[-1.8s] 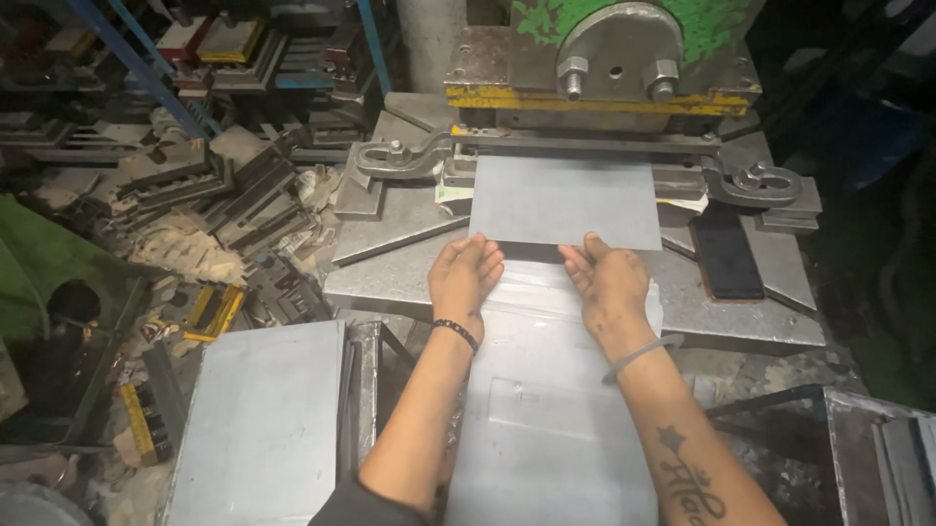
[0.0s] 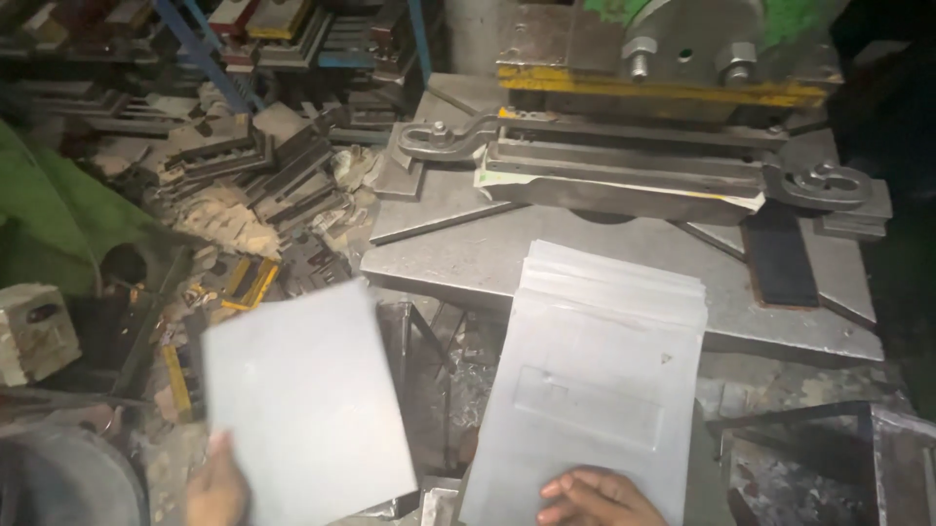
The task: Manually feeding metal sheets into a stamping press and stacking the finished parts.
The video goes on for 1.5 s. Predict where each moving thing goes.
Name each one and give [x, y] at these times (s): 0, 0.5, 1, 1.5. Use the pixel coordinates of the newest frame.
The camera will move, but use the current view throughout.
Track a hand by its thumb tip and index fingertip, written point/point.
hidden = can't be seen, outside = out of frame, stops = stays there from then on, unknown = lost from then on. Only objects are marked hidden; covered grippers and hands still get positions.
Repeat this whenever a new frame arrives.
grey metal sheet: [307, 406] [617, 255] [624, 193] [614, 188]
left hand: [248, 502]/[251, 488] [528, 250]/[534, 249] [520, 221]/[527, 221] [508, 218]/[515, 216]
right hand: [568, 484]/[550, 497] [621, 367]/[621, 361] [643, 230]/[634, 231] [628, 226]/[620, 230]

